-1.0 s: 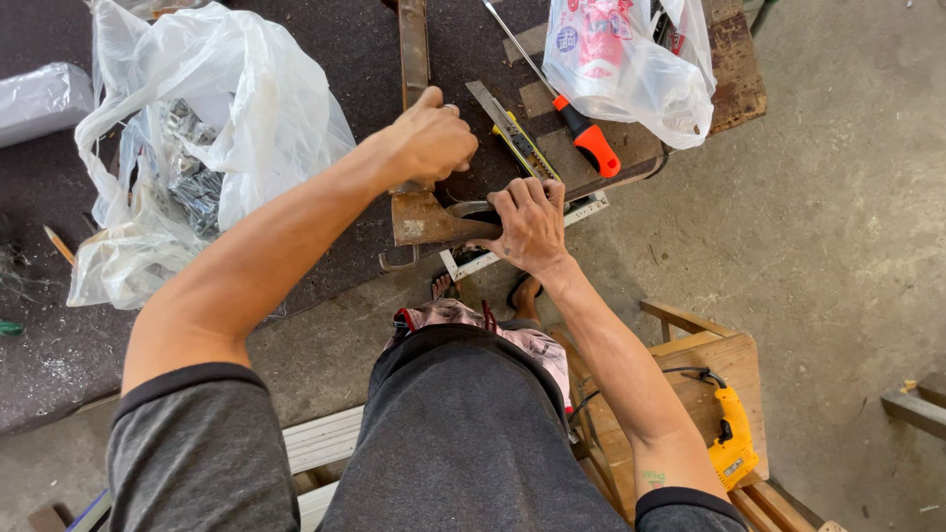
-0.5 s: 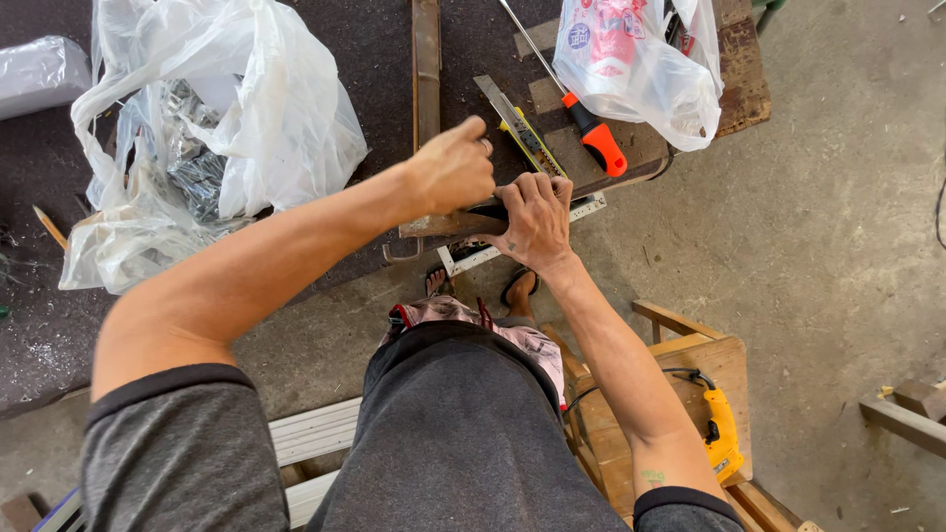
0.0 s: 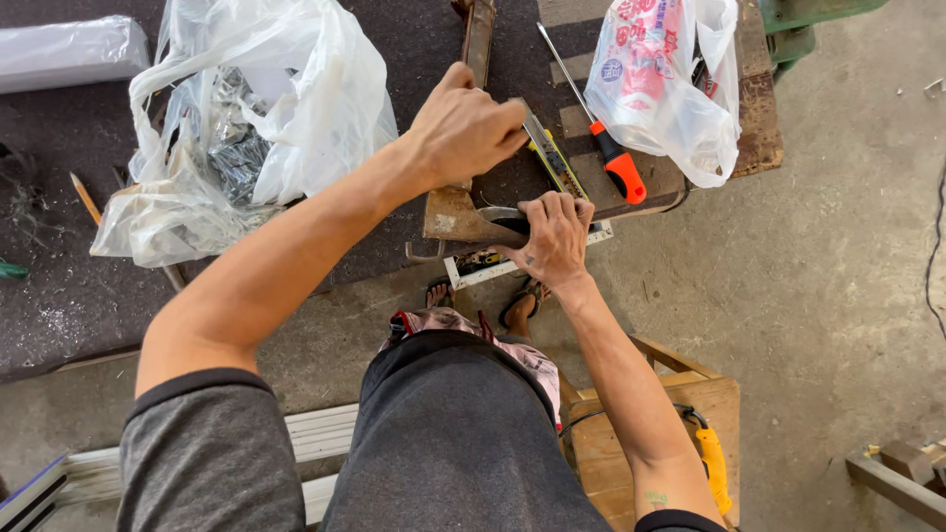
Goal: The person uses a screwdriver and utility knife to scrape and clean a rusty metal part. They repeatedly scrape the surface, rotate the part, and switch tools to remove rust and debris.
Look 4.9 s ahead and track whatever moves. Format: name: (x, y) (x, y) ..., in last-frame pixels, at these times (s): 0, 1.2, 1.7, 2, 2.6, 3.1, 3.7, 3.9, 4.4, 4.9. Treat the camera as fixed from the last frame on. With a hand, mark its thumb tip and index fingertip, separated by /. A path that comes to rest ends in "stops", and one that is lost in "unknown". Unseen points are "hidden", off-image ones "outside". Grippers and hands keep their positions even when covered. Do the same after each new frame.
rusty metal caulking gun: (454, 185) (443, 187) (441, 151) (456, 136) (450, 141) (452, 139) (459, 140) (462, 141) (468, 138) (471, 135)
yellow and black utility knife: (550, 154) (550, 154) (550, 154) (555, 150) (512, 220) (506, 262) (505, 263) (506, 272) (502, 270) (512, 250)
left hand: (512, 140)/(494, 140) (370, 271)/(369, 266) (475, 236)/(445, 163) (481, 219)/(459, 148) (477, 258)/(450, 149) (493, 257)/(455, 144) (511, 252)/(460, 145) (507, 252)/(463, 146) (511, 245)/(477, 149) (517, 243)/(481, 135)
right hand: (494, 250)/(521, 208) (467, 263)/(505, 204) (517, 261)/(508, 203) (547, 179)/(564, 133) (527, 255)/(524, 183) (524, 299)/(516, 216) (519, 290)/(510, 204) (513, 292)/(505, 210) (510, 282)/(497, 193) (527, 277)/(522, 187)

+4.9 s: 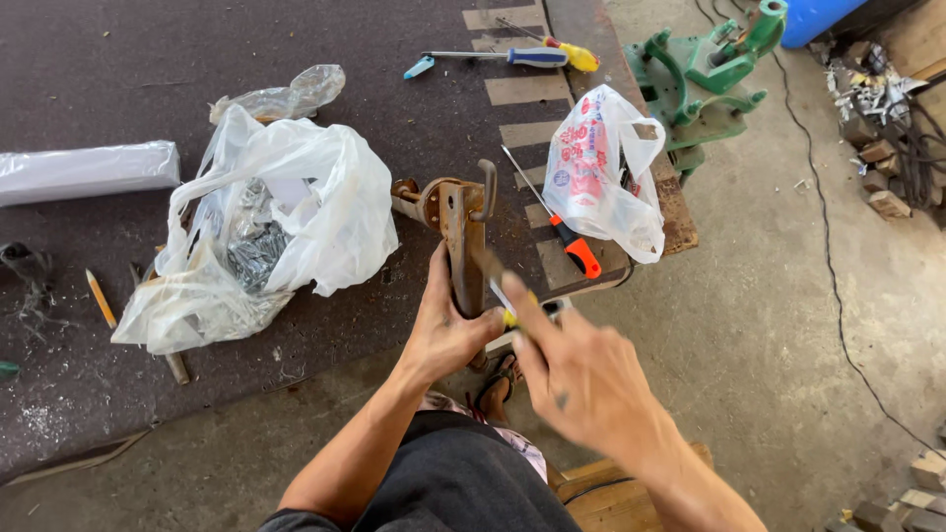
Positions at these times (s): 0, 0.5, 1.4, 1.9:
rusty metal caulking gun: (461, 226) (466, 228) (462, 260) (468, 273)
yellow and black utility knife: (510, 309) (516, 287) (535, 297) (550, 308)
left hand: (504, 311)/(468, 226) (512, 311)/(469, 227) (474, 364)/(452, 272) (456, 375)/(445, 285)
right hand: (519, 336)/(509, 263) (529, 326)/(526, 258) (547, 314)/(537, 280) (563, 328)/(538, 294)

